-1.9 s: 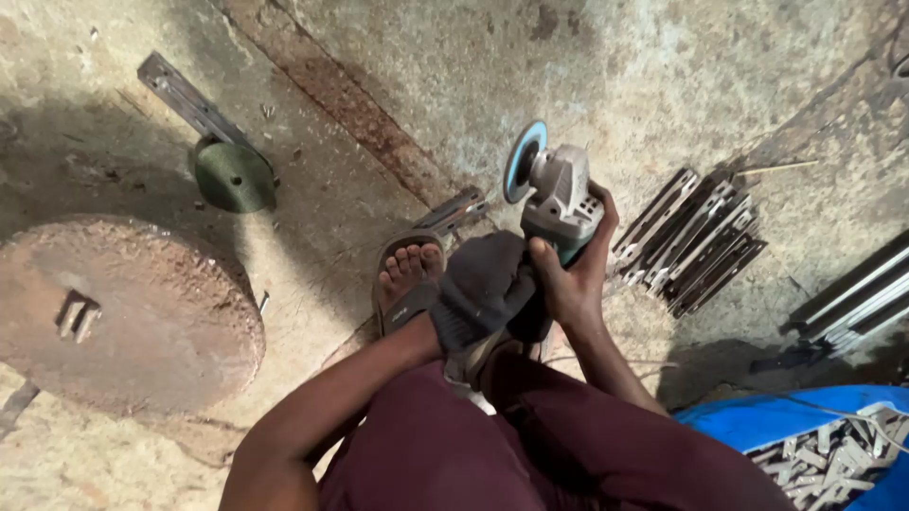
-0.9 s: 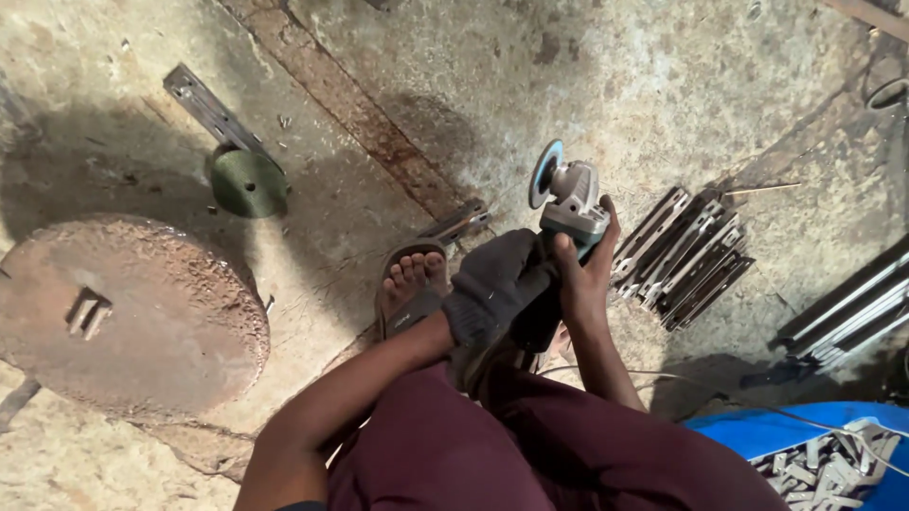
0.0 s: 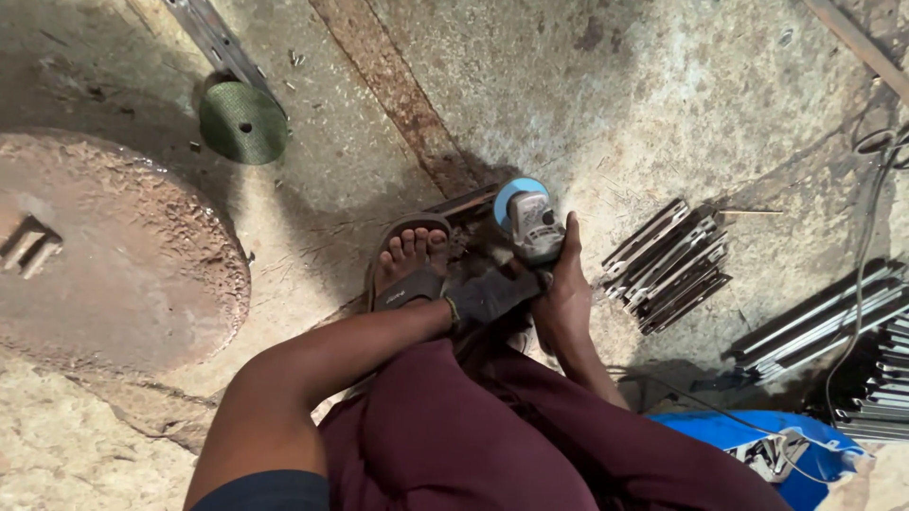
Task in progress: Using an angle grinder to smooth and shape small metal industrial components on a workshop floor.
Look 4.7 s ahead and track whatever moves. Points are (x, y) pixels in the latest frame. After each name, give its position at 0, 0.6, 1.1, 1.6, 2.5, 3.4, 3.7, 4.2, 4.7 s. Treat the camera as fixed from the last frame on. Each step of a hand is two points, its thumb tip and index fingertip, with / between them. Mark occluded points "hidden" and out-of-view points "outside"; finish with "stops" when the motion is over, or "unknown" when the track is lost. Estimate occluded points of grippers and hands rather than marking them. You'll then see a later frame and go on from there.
angle grinder with blue disc: (540, 241) (526, 228) (529, 227) (524, 227) (526, 221) stops
left hand: (523, 293)/(544, 281) (532, 263)/(538, 270) (527, 271)/(534, 270) (527, 256)/(531, 257) (513, 268)/(508, 272) (522, 249)/(525, 254) (522, 260)/(526, 247) (521, 242)/(527, 244) (524, 284)/(527, 256)
right hand: (523, 269)/(578, 215) (534, 275)/(562, 206) (530, 268)/(569, 210) (531, 262)/(568, 208) (531, 256)/(592, 208) (541, 255)/(581, 199) stops

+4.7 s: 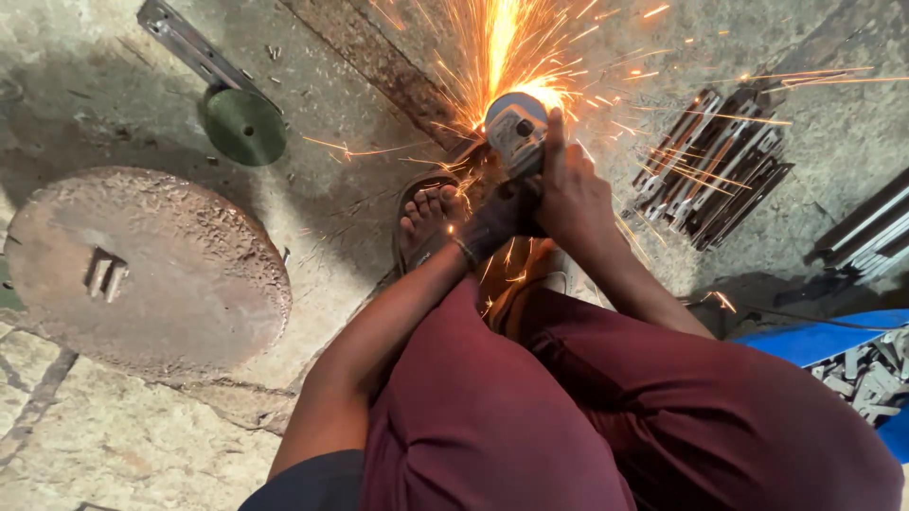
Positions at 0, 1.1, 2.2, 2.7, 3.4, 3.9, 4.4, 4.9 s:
angle grinder with blue disc: (524, 153) (543, 161) (539, 160) (536, 161) (536, 159) (535, 156) (534, 158) (528, 153)
left hand: (549, 226)/(544, 197) (557, 203)/(568, 196) (556, 212)/(565, 206) (560, 227)/(566, 205) (553, 199)/(565, 195) (552, 184)/(559, 200) (561, 205)/(568, 197) (565, 221)/(565, 187)
right hand: (542, 186)/(563, 108) (531, 206)/(589, 121) (544, 212)/(575, 121) (539, 209)/(563, 121) (529, 197)/(566, 122) (536, 202)/(562, 119) (546, 204)/(563, 118) (541, 188)/(557, 111)

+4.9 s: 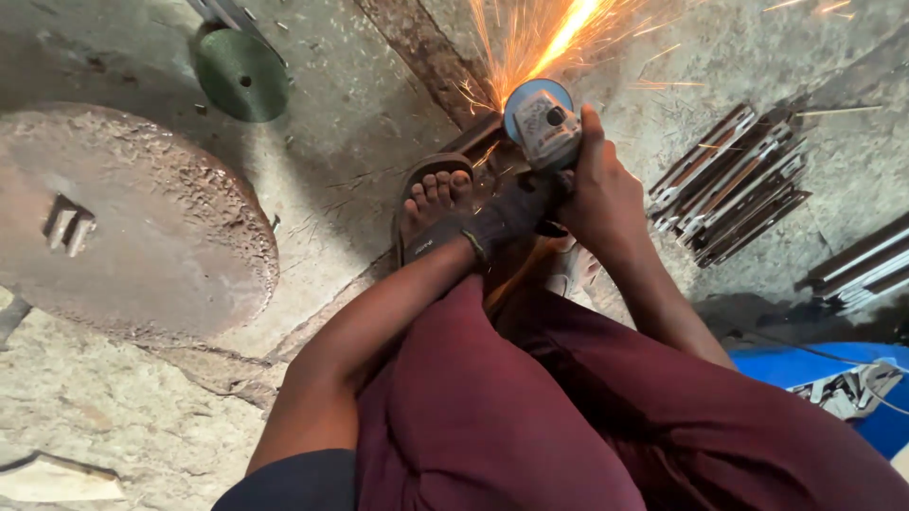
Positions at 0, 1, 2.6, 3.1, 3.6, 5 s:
left hand: (575, 223)/(580, 188) (551, 177)/(561, 183) (562, 188)/(563, 192) (556, 204)/(557, 200) (531, 169)/(548, 170) (566, 214)/(567, 198)
right hand: (558, 185)/(595, 106) (555, 185)/(593, 99) (570, 182)/(617, 99) (558, 194)/(616, 110) (555, 186)/(608, 104) (565, 202)/(612, 111)

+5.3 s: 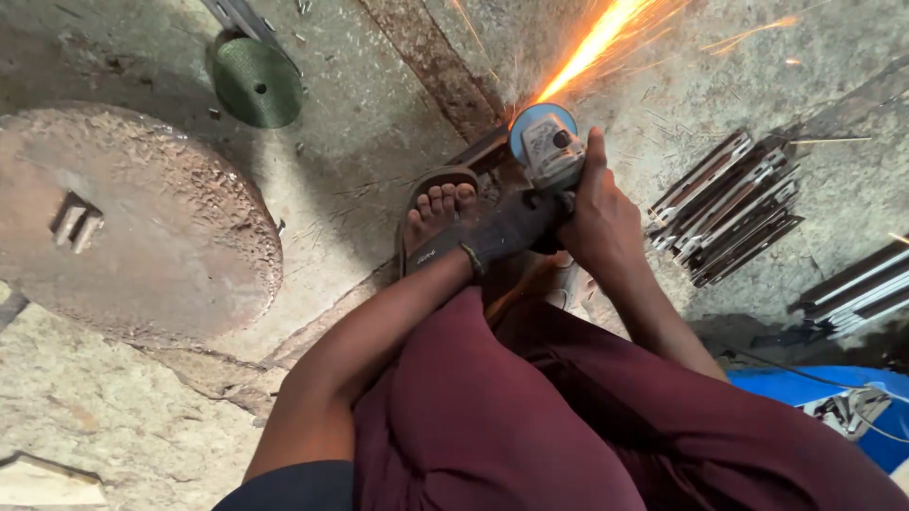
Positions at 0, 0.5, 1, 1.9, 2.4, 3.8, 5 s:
angle grinder with blue disc: (555, 165) (550, 173) (556, 162) (559, 174) (547, 186) (554, 175) (549, 170)
left hand: (562, 226)/(562, 223) (563, 221)/(573, 218) (564, 198)/(569, 209) (556, 210)/(560, 221) (548, 218)/(550, 227) (555, 233)/(560, 224) (565, 218)/(567, 220)
right hand: (565, 224)/(606, 132) (565, 221)/(590, 129) (565, 206)/(604, 127) (582, 219)/(626, 146) (567, 237)/(620, 155) (558, 229)/(601, 145) (560, 211)/(590, 135)

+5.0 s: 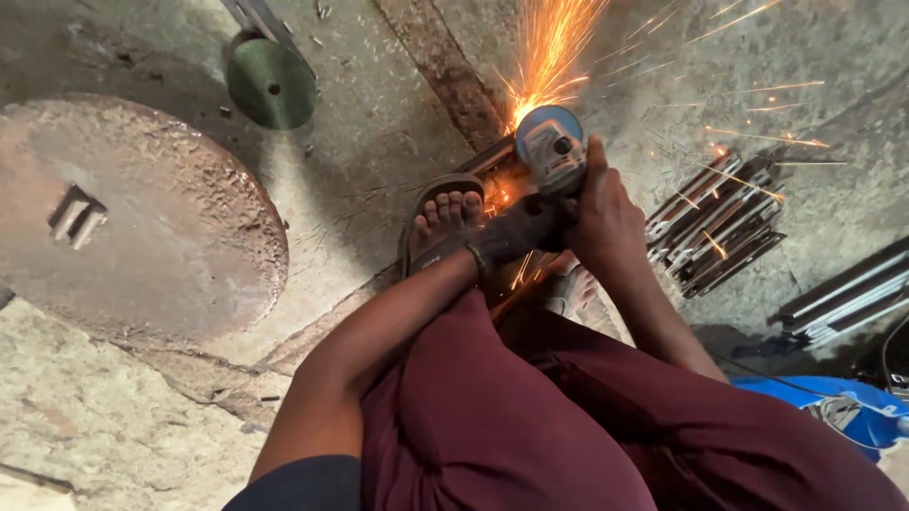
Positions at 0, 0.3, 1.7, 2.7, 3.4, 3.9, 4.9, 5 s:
angle grinder with blue disc: (558, 170) (577, 171) (624, 230) (627, 242) (623, 242) (613, 241) (644, 239) (638, 235)
slotted metal bracket: (490, 160) (490, 160) (475, 171) (470, 121) (488, 159) (502, 167) (502, 191) (495, 196)
left hand: (571, 219)/(572, 222) (580, 210)/(577, 224) (498, 224)/(500, 194) (504, 133)/(505, 115) (530, 155)/(514, 127) (524, 167)/(501, 163) (522, 198)/(495, 202) (514, 208)/(494, 211)
right hand: (568, 212)/(603, 137) (576, 211)/(623, 144) (603, 257)/(646, 207) (616, 267)/(641, 224) (617, 262)/(635, 217) (599, 262)/(625, 214) (623, 257)/(658, 222) (618, 255)/(648, 220)

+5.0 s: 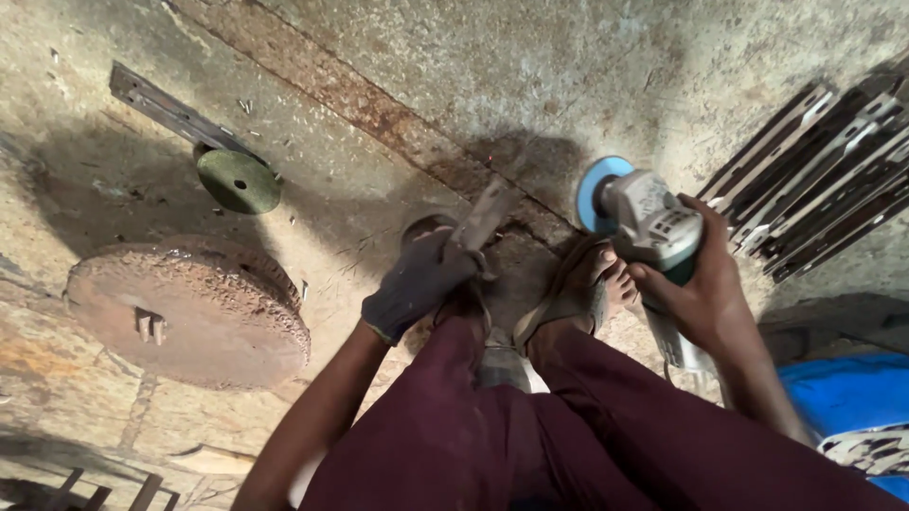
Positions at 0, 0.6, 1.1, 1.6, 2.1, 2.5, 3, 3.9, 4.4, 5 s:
angle grinder with blue disc: (662, 236) (573, 237) (588, 245) (571, 245) (586, 249) (574, 248) (604, 241) (587, 139) (582, 128) (596, 138)
slotted metal bracket: (483, 217) (474, 232) (479, 227) (476, 238) (482, 228) (474, 232) (481, 207) (500, 156) (503, 143) (496, 144)
left hand: (472, 261)/(463, 258) (472, 271)/(469, 281) (477, 268)/(463, 262) (479, 275)/(474, 262) (477, 266)/(463, 248) (472, 267)/(458, 255) (474, 253)/(470, 252) (476, 144)/(492, 181) (472, 126)/(489, 187) (465, 145)/(484, 164)
right hand: (629, 273)/(684, 205) (558, 283)/(598, 190) (570, 288)/(622, 193) (556, 289)/(603, 190) (571, 294)/(616, 204) (559, 295)/(602, 202) (578, 284)/(634, 202) (567, 189)/(630, 80) (569, 176)/(626, 67) (566, 181)/(650, 89)

